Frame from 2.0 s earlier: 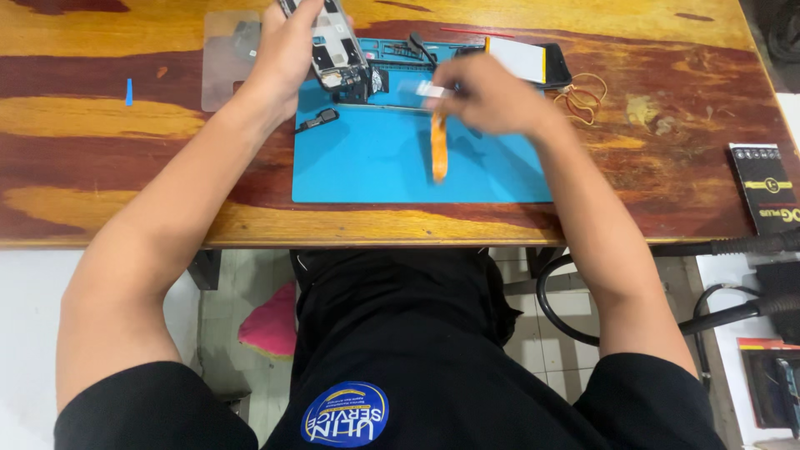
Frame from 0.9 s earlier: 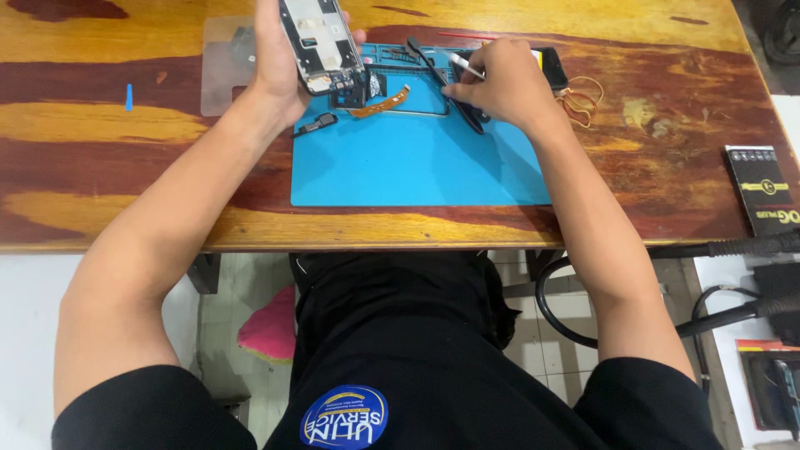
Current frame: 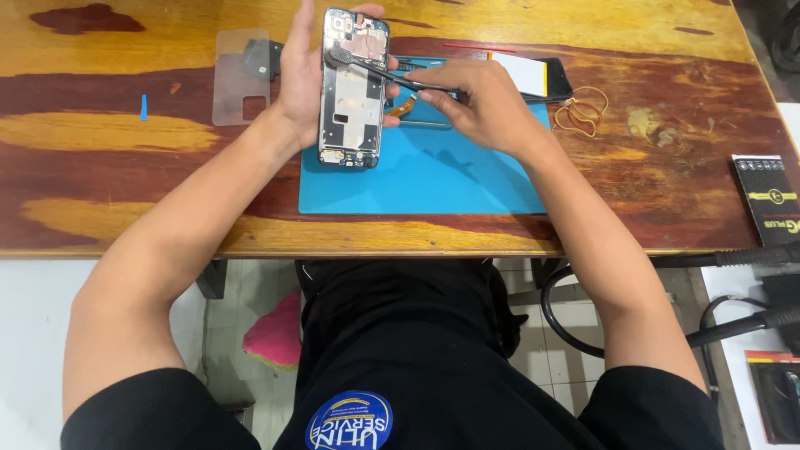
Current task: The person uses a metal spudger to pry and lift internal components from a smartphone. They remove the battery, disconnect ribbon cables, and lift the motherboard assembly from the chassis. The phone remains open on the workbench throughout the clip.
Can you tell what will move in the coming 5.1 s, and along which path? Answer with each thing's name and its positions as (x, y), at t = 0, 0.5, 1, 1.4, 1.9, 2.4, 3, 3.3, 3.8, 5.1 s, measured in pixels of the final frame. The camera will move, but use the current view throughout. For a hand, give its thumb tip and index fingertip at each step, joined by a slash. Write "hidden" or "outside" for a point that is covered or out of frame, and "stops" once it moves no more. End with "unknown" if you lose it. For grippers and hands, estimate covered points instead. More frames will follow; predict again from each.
opened smartphone chassis: (352, 89) (336, 80) (342, 85) (354, 94) (342, 83) (346, 86) (335, 90) (334, 90) (337, 91) (343, 94)
black cleaning brush: (400, 80) (425, 37) (413, 65) (416, 44) (430, 34) (430, 45) (463, 39) (460, 41) (460, 43) (447, 53)
metal spudger with flat blade: (419, 79) (429, 76) (439, 73) (444, 68) (449, 63) (455, 57) hidden hidden hidden hidden
phone motherboard: (356, 35) (342, 25) (348, 30) (365, 42) (345, 29) (357, 36) (349, 42) stops
left hand: outside/(383, 16) outside/(372, 27) outside/(377, 33) outside/(395, 32) outside/(382, 50) (324, 3)/(378, 37) (347, 16)/(349, 34) (347, 18)/(347, 30) (351, 19)/(351, 30) (326, 1)/(350, 19)
right hand: (424, 94)/(413, 74) (454, 62)/(443, 42) (444, 80)/(424, 60) (442, 67)/(429, 43) (458, 56)/(443, 34) (461, 64)/(448, 42) (472, 49)/(455, 28) (471, 50)/(454, 31) (468, 53)/(451, 33) (471, 67)/(464, 49)

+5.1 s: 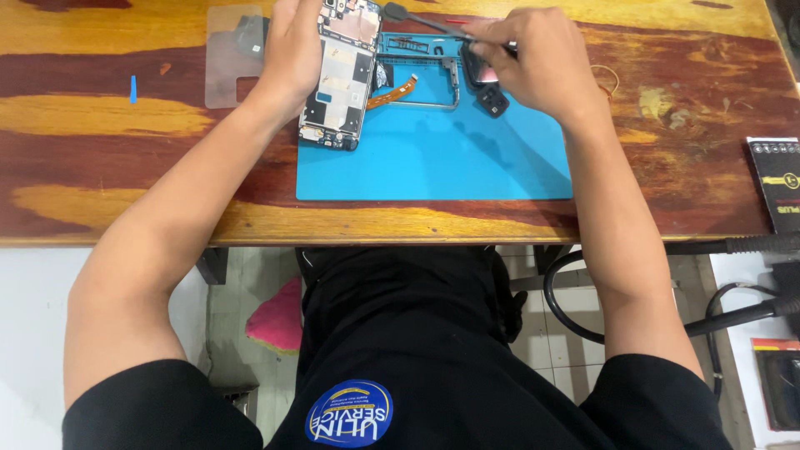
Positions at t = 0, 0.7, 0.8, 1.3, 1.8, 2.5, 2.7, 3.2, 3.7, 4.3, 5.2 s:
black cleaning brush: (450, 30) (402, 105) (390, 120) (433, 112) (420, 118) (419, 115) (407, 123) (407, 122) (421, 117) (457, 114) (516, 103)
metal spudger with flat blade: hidden hidden hidden (456, 100) (444, 107) (448, 102) (434, 113) (434, 111) (452, 102) (478, 95) (413, 89)
right hand: (475, 45)/(468, 26) (435, 114)/(418, 96) (422, 126)/(404, 110) (458, 111)/(449, 96) (449, 117)/(439, 103) (445, 118)/(439, 100) (436, 123)/(427, 110) (431, 125)/(424, 110) (452, 114)/(446, 97) (479, 107)/(476, 89) (408, 109)/(407, 113)

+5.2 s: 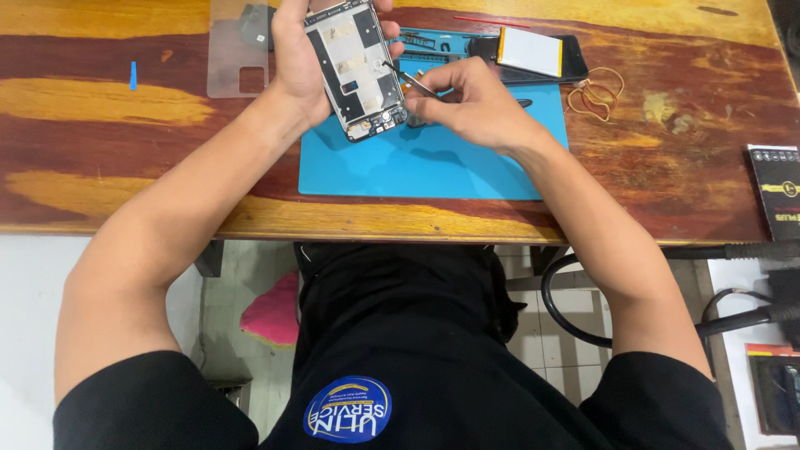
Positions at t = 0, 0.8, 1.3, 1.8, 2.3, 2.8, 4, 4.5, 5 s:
opened smartphone chassis: (354, 59) (358, 65) (356, 63) (357, 64) (359, 67) (358, 68) (343, 54) (367, 83) (370, 82)
metal spudger with flat blade: (418, 85) (416, 87) (416, 86) (417, 87) (418, 89) (416, 90) (454, 51) (414, 88) (410, 91)
left hand: outside/(380, 7) outside/(378, 5) outside/(380, 4) outside/(380, 3) outside/(380, 6) outside/(382, 13) outside/(366, 1) (346, 1)/(410, 26) (355, 0)/(415, 24)
right hand: (412, 105)/(410, 110) (411, 109)/(409, 116) (411, 109)/(409, 116) (411, 110)/(410, 118) (410, 109)/(414, 119) (410, 104)/(424, 123) (465, 33)/(453, 42) (412, 86)/(417, 86) (407, 89)/(407, 90)

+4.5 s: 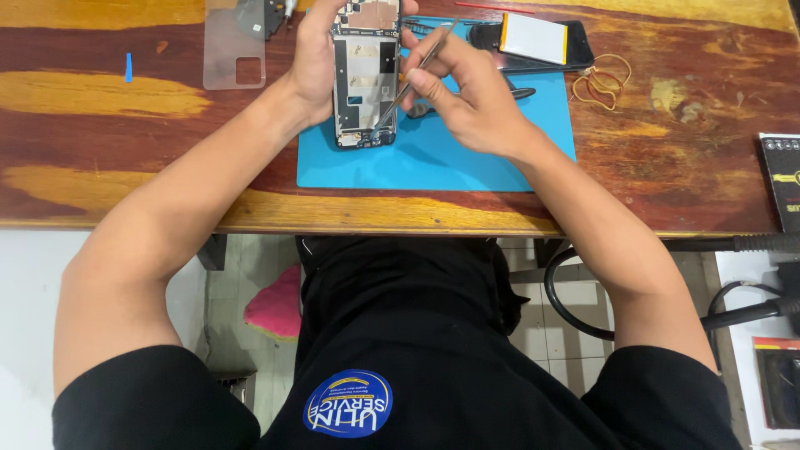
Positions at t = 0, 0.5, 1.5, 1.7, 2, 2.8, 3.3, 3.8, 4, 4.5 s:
metal spudger with flat blade: (414, 77) (411, 80) (432, 94) (433, 97) (411, 127) (409, 92) (444, 17) stops
left hand: outside/(411, 14) outside/(415, 11) outside/(410, 10) outside/(411, 8) outside/(412, 8) outside/(411, 12) outside/(407, 19) outside/(410, 25) outside/(410, 32) outside/(413, 35)
right hand: (412, 76)/(418, 76) (407, 79)/(408, 80) (433, 96)/(434, 99) (435, 102)/(436, 94) (435, 127)/(440, 124) (431, 97)/(427, 92) (461, 26)/(460, 20) (460, 26)/(457, 20) stops

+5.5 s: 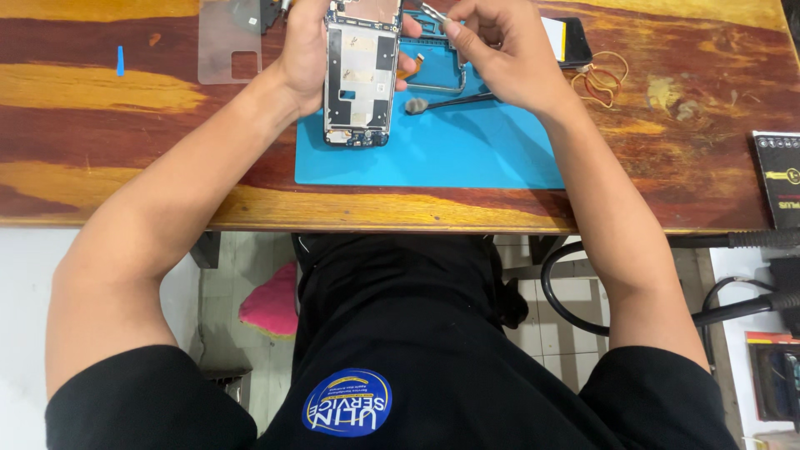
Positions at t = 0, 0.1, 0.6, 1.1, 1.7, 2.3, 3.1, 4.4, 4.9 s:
opened smartphone chassis: (360, 67) (361, 67) (359, 68) (358, 65) (360, 67) (358, 68) (355, 68) (348, 61) (340, 42)
black cleaning brush: (465, 99) (465, 99) (464, 100) (470, 40) (465, 16) (415, 139) (411, 120) (465, 101) (527, 102)
metal spudger with flat blade: (436, 15) (435, 11) (468, 74) (488, 27) (483, 4) (430, 123) (434, 102) (481, 84) (428, 86)
phone motherboard: hidden hidden hidden hidden hidden hidden hidden (358, 1) outside
left hand: outside/(412, 29) outside/(411, 26) outside/(398, 2) outside outside/(394, 7) outside/(394, 17) outside/(391, 24) outside/(391, 20) outside
right hand: (445, 25)/(445, 29) (448, 23)/(450, 29) (479, 109)/(480, 84) (483, 44)/(487, 62) (481, 20)/(484, 41) (434, 139)/(431, 131) (428, 117)/(436, 108) (480, 98)/(486, 87) (441, 98)/(433, 83)

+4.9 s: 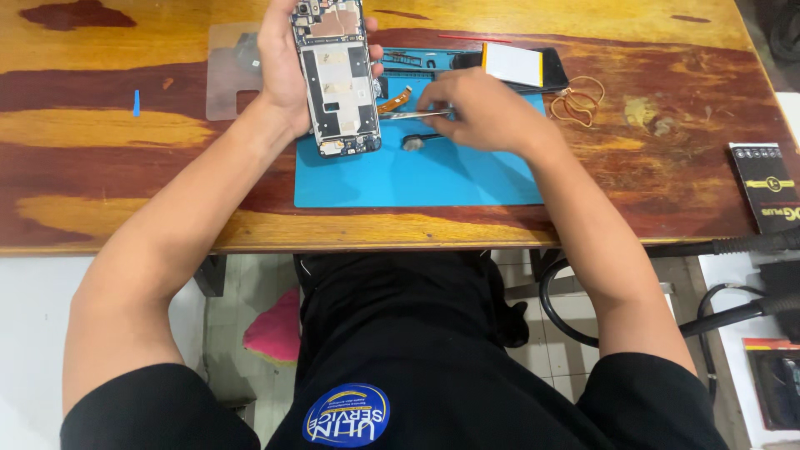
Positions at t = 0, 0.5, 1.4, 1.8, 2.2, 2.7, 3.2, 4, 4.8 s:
opened smartphone chassis: (336, 77) (359, 94) (391, 97) (393, 105) (394, 105) (400, 108) (400, 107) (407, 106) (412, 104)
metal spudger with flat blade: (419, 114) (407, 123) (380, 144) stops
phone motherboard: (329, 20) (349, 41) (357, 49) (361, 58) (361, 59) (364, 63) (366, 60) (366, 59) (376, 50)
left hand: outside/(361, 18) (318, 7)/(373, 13) (378, 41)/(378, 15) (382, 51)/(381, 24) (383, 53)/(378, 28) (386, 61)/(381, 26) (380, 45)/(391, 34) (378, 54)/(385, 31) (382, 49)/(396, 36)
right hand: (433, 124)/(425, 111) (423, 132)/(405, 119) (409, 81)/(419, 27) (408, 85)/(401, 32) (409, 85)/(395, 29) (413, 84)/(395, 37) (415, 82)/(397, 42) (421, 77)/(398, 40) (438, 81)/(400, 43)

